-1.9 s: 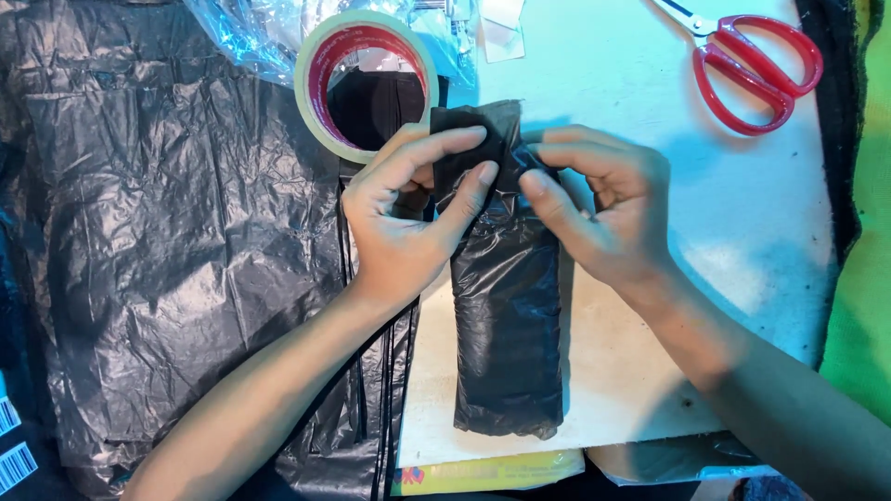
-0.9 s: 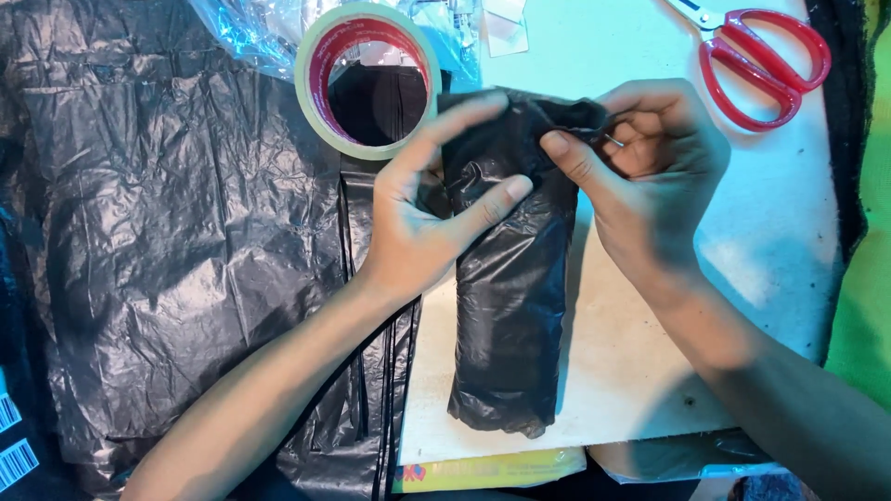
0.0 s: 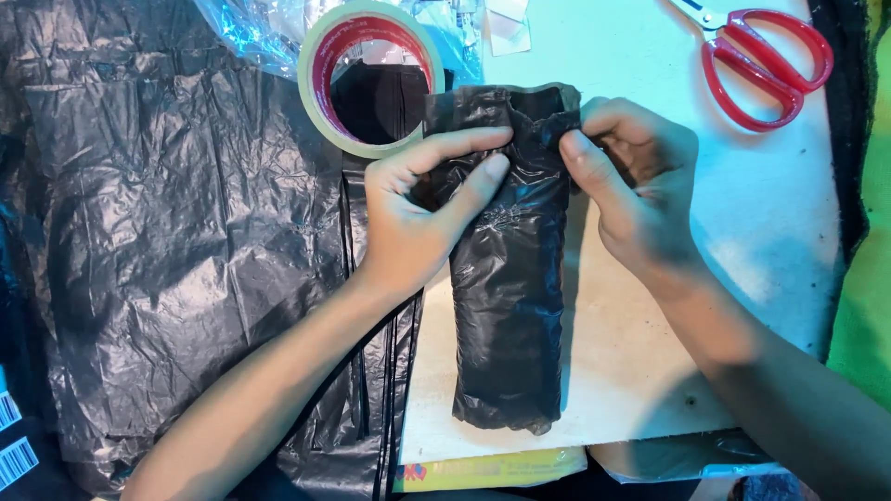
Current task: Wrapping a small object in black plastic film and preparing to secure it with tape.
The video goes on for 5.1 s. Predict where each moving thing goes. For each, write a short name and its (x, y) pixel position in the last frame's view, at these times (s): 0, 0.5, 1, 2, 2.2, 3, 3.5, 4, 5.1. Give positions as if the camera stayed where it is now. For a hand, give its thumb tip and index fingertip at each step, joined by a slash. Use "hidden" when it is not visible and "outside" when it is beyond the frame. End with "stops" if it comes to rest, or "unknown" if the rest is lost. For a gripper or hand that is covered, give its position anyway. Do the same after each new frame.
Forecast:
black plastic-wrapped package: (510, 259) (506, 257) (507, 274) (498, 261) (499, 247) (497, 169) (531, 195) (536, 254) (526, 257)
left hand: (504, 165)/(504, 134) (519, 184)/(500, 130) (528, 204)/(516, 137) (474, 165)/(439, 84) (469, 168)/(440, 95) (462, 200)/(481, 121) (485, 178)/(505, 157) (500, 196)/(508, 144) (488, 160)/(493, 143)
right hand: (566, 138)/(573, 153) (575, 138)/(573, 97) (557, 137)/(571, 94) (508, 209)/(512, 136) (512, 233)/(545, 106) (625, 194)/(582, 109) (564, 158)/(555, 117) (574, 136)/(585, 120) (531, 165)/(552, 142)

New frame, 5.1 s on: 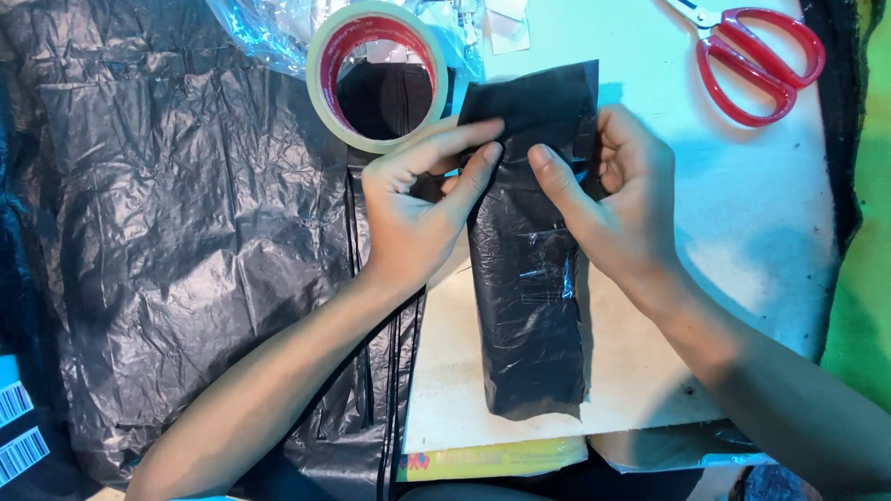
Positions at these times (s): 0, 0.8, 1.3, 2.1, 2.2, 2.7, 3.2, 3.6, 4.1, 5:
black plastic-wrapped package: (529, 246) (520, 259) (522, 259) (543, 245) (546, 245) (552, 278) (550, 291) (542, 283) (538, 278) (533, 259)
left hand: (493, 150)/(498, 134) (488, 156)/(487, 104) (487, 160)/(458, 91) (528, 191)/(495, 94) (534, 195)/(521, 146) (550, 228)/(548, 197) (547, 219)/(495, 177) (540, 207)/(528, 164) (530, 194)/(519, 182) (535, 195)/(523, 152)
right hand: (534, 156)/(555, 134) (539, 178)/(505, 158) (527, 194)/(492, 157) (547, 170)/(554, 168) (552, 165)/(559, 161) (575, 194)/(551, 161) (593, 179)/(560, 174) (608, 163)/(581, 194) (562, 187)/(558, 145) (569, 175)/(557, 186)

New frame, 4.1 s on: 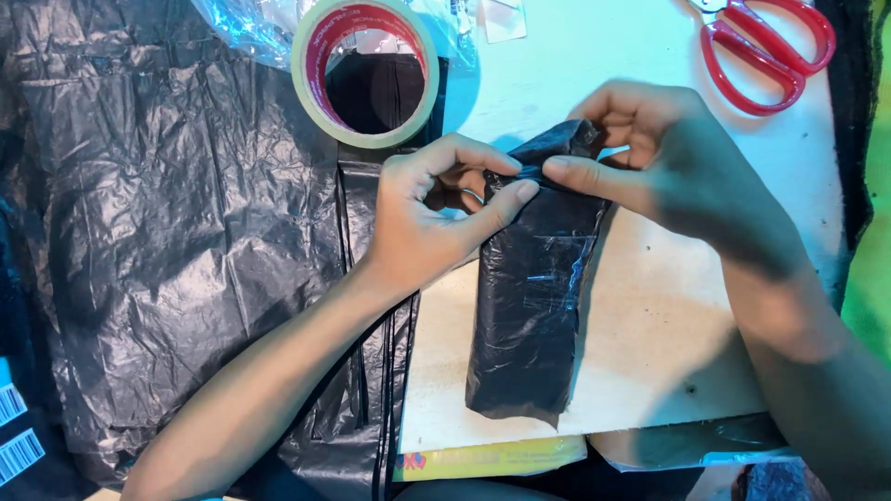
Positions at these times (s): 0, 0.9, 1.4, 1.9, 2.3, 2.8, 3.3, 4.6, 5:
black plastic-wrapped package: (535, 276) (528, 257) (536, 222) (577, 164) (537, 197) (539, 212) (534, 209) (530, 217) (528, 221)
left hand: (525, 189)/(513, 176) (530, 191)/(517, 145) (490, 161)/(489, 91) (485, 162)/(445, 64) (508, 193)/(504, 149) (526, 194)/(518, 124) (519, 182)/(511, 110) (519, 205)/(488, 107) (516, 211)/(489, 111)
right hand: (559, 181)/(555, 137) (565, 169)/(553, 180) (479, 259)/(540, 145) (606, 197)/(604, 110) (566, 218)/(563, 124) (548, 161)/(588, 93) (541, 163)/(584, 73) (574, 157)/(627, 122) (578, 160)/(621, 126)

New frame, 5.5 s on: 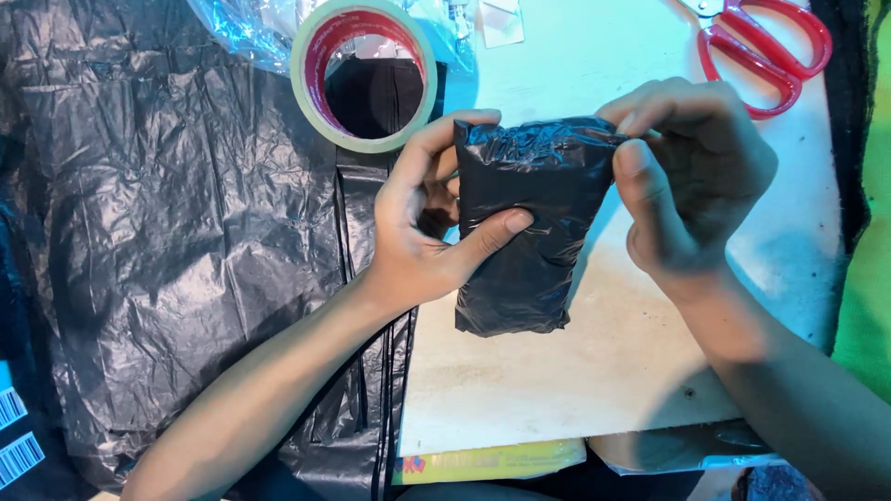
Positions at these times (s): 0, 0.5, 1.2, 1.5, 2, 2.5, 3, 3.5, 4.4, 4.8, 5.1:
black plastic-wrapped package: (523, 225) (519, 225) (515, 220) (512, 218) (442, 154) (446, 157) (436, 158) (412, 142) (401, 137) (405, 142) (411, 147)
left hand: (513, 219)/(486, 124) (513, 219)/(483, 127) (512, 194)/(515, 154) (501, 182)/(504, 147) (368, 117)/(381, 86) (376, 120)/(388, 96) (376, 118)/(387, 89) (347, 135)/(341, 97) (334, 147)/(328, 102) (334, 147)/(339, 97) (340, 138)/(343, 106)
right hand: (635, 151)/(636, 123) (629, 131)/(616, 131) (544, 181)/(604, 113) (551, 190)/(603, 107) (508, 282)/(499, 190) (497, 282)/(493, 202) (501, 242)/(491, 192) (530, 290)/(513, 118) (488, 255)/(490, 237) (490, 265)/(511, 275) (487, 275)/(534, 255)

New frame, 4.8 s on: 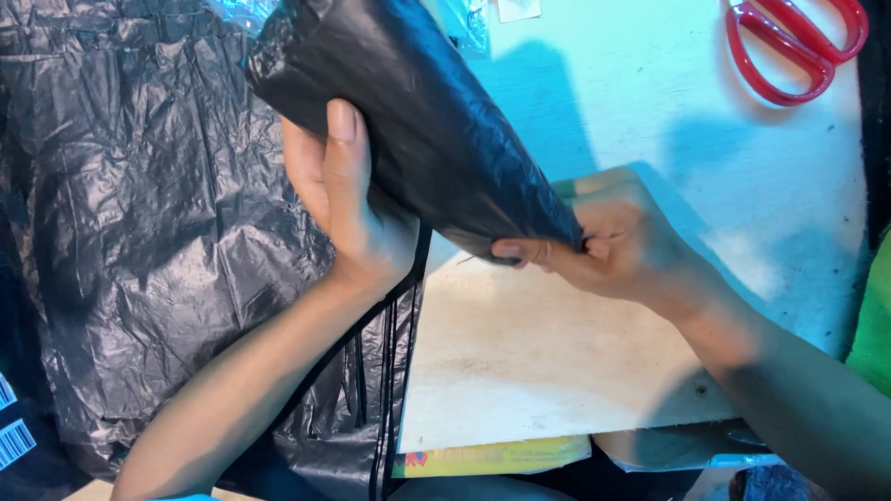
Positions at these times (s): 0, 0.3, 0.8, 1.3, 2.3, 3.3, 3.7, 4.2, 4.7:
black plastic-wrapped package: (418, 118) (424, 124) (435, 131) (434, 130) (446, 140) (453, 140) (461, 139) (539, 241) (535, 180)
left hand: (340, 120)/(345, 64) (346, 111)/(350, 75) (358, 122)/(364, 66) (369, 121)/(366, 78) (387, 129)/(396, 83) (402, 132)/(409, 76) (441, 122)/(428, 88) (550, 298)/(561, 292) (565, 237)/(564, 206)
right hand: (504, 255)/(526, 266) (502, 266)/(552, 246) (503, 269)/(506, 270) (495, 298)/(512, 247) (490, 288)/(504, 280) (494, 280)/(532, 291) (499, 268)/(537, 284) (762, 319)/(596, 224) (591, 229)/(579, 197)

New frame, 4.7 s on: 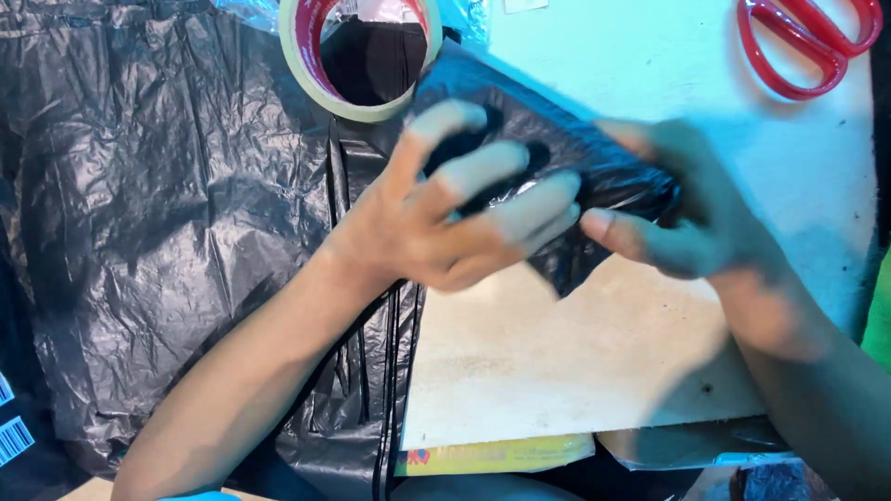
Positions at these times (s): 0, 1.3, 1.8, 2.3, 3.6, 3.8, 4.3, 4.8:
black plastic-wrapped package: (536, 164) (640, 99) (616, 72) (655, 115) (650, 123) (644, 118) (638, 125) (645, 139)
left hand: (566, 225)/(565, 191) (516, 133)/(492, 133) (499, 108)/(482, 60) (585, 232)/(598, 221) (596, 279)/(589, 236) (587, 274)/(582, 227) (585, 258)/(585, 164) (592, 299)/(578, 253)
right hand: (593, 216)/(581, 184) (766, 74)/(741, 15) unknown

